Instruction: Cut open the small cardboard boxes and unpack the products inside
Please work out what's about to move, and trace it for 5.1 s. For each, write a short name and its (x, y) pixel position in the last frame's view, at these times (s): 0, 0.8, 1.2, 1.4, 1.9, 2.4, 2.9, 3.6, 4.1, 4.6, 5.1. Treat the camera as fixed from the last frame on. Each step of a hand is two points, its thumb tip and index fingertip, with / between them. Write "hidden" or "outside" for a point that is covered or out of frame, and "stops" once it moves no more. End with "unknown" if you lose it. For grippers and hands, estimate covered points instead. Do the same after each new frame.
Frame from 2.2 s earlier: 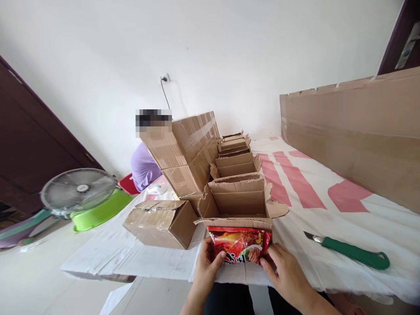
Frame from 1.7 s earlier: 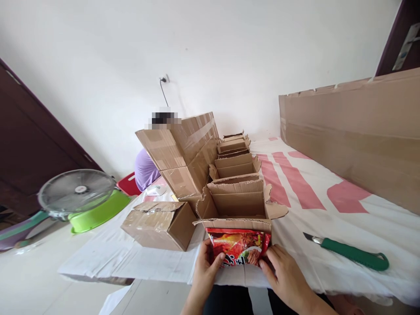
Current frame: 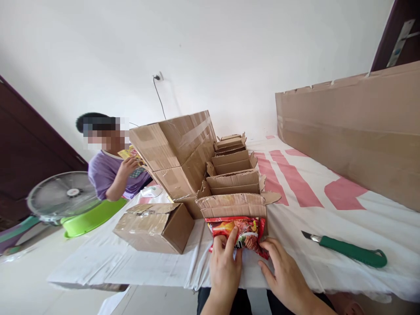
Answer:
red snack packet: (236, 234) (235, 213) (234, 206) stops
small cardboard box: (234, 199) (232, 186) stops
small taped cardboard box: (154, 227) (154, 227) (154, 227) (154, 227) (154, 227) (154, 227) (154, 227) (154, 227) (165, 228) (194, 261) (231, 265)
left hand: (233, 247)/(236, 228) (234, 222)/(233, 206) (234, 214)/(231, 200) (232, 217)/(227, 202) (229, 221)/(230, 213) (222, 229)/(222, 221) (172, 236)/(151, 226) (125, 250)/(124, 242) (142, 221)/(132, 218) (159, 254)/(148, 242) (195, 274)/(179, 250)
right hand: (264, 259)/(259, 245) (263, 262)/(258, 260) (262, 262)/(259, 262) (262, 263)/(259, 265) (262, 263)/(260, 266) (262, 264)/(261, 268) (261, 265)/(260, 269) (261, 266)/(260, 270) (261, 266)/(259, 268) (253, 276)/(253, 262) (320, 246)/(317, 239)

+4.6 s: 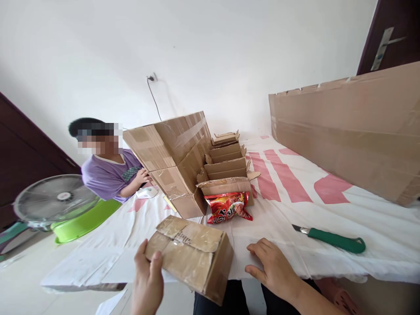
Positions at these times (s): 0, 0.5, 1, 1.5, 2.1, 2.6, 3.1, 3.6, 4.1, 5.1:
small taped cardboard box: (190, 256) (226, 257) (250, 249) (247, 248) (248, 247) (250, 247) (252, 247) (251, 247) (248, 248) (245, 245)
green utility knife: (331, 239) (328, 238) (304, 206) (249, 237) (260, 241) (276, 243) (315, 229) (322, 234) (332, 241) (332, 241)
left hand: (157, 250)/(145, 241) (191, 267)/(176, 246) (217, 268)/(202, 247) (220, 268)/(205, 248) (221, 267)/(206, 248) (219, 267)/(205, 249) (219, 267)/(205, 248) (219, 267)/(204, 247) (215, 266)/(206, 246) (245, 229)/(254, 228)
right hand: (246, 267)/(247, 254) (308, 237)/(306, 231) (305, 212)/(297, 201) (257, 241)/(240, 234) (279, 245)/(256, 236) (297, 248)/(269, 236) (323, 234)/(305, 224) (319, 232)/(310, 226) (274, 265)/(260, 251) (266, 261)/(258, 256)

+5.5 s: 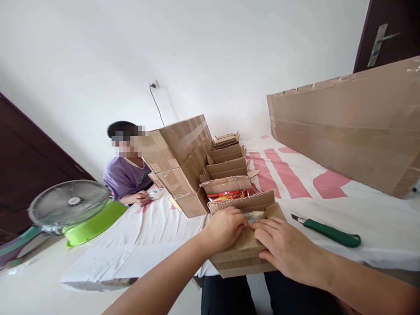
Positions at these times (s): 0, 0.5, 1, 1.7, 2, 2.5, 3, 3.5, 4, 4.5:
green utility knife: (327, 231) (327, 231) (327, 231) (327, 231) (324, 230) (326, 231) (326, 231) (326, 231) (319, 229) (344, 246)
left hand: (241, 225)/(247, 230) (227, 217)/(231, 225) (246, 260)/(248, 251) (230, 222)/(235, 219) (232, 224)/(235, 229) (232, 224)/(233, 229) (231, 223)/(232, 230) (232, 245)/(235, 248) (234, 258)/(241, 251) (234, 256)/(239, 258)
right hand: (262, 253)/(255, 242) (262, 252)/(255, 242) (260, 271)/(258, 256) (330, 246)/(335, 256) (317, 223)/(317, 229) (240, 222)/(236, 228) (300, 232)/(298, 240) (338, 249)/(340, 259) (328, 237)/(330, 248) (273, 259)/(265, 236)

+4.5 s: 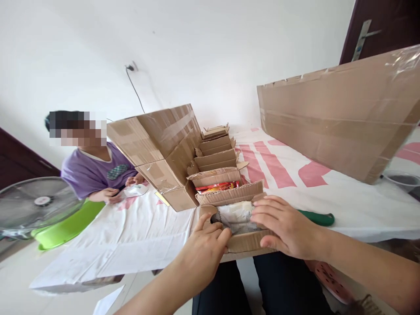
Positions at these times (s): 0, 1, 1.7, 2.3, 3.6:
white snack packet: (236, 217) (236, 217) (236, 217) (244, 222) (214, 163)
left hand: (223, 244)/(227, 247) (212, 248)/(203, 244) (221, 219)/(221, 215) (227, 221)/(225, 222) (200, 153)/(195, 150)
right hand: (259, 245)/(252, 224) (260, 249)/(251, 193) (259, 245)/(252, 200) (259, 247)/(253, 201) (225, 164)/(227, 158)

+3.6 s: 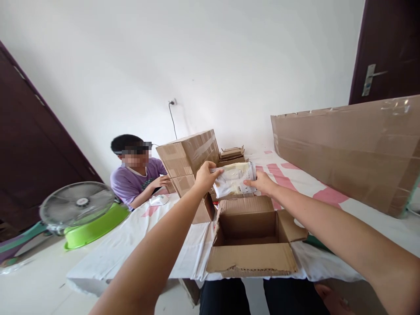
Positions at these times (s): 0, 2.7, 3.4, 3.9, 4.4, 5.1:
small taped cardboard box: (252, 236) (236, 223) (248, 219) (234, 219) (234, 221) (234, 217)
white snack packet: (234, 179) (249, 249) (253, 247) (248, 243) stops
left hand: (222, 171)/(218, 168) (201, 233)/(208, 229) (221, 245)/(216, 220) (209, 236)/(201, 226) (215, 250)/(214, 249) (214, 255)/(219, 243)
right hand: (242, 182)/(244, 176) (262, 247)/(263, 229) (264, 245)/(271, 225) (262, 247)/(265, 230) stops

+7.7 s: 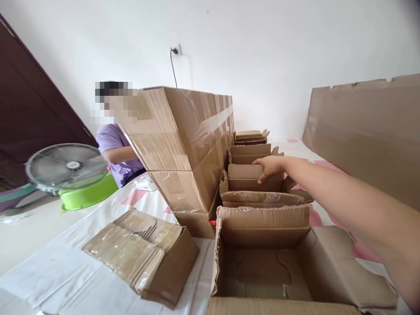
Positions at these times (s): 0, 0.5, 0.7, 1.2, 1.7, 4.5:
small cardboard box: (260, 192) (260, 192) (261, 185) (264, 169) (261, 165) (274, 158)
small taped cardboard box: hidden hidden hidden (269, 216) (255, 203) (261, 196)
white snack packet: hidden hidden hidden (274, 263) (258, 239) (259, 230)
small taped cardboard box: (141, 255) (141, 255) (141, 255) (141, 255) (141, 255) (220, 312)
small cardboard box: (255, 164) (257, 163) (259, 160) (257, 154) (262, 147) (262, 147)
right hand: (260, 184)/(252, 165) (261, 179)/(256, 167) (264, 176)/(260, 166) (265, 161)/(266, 146) (288, 219)/(278, 207) outside

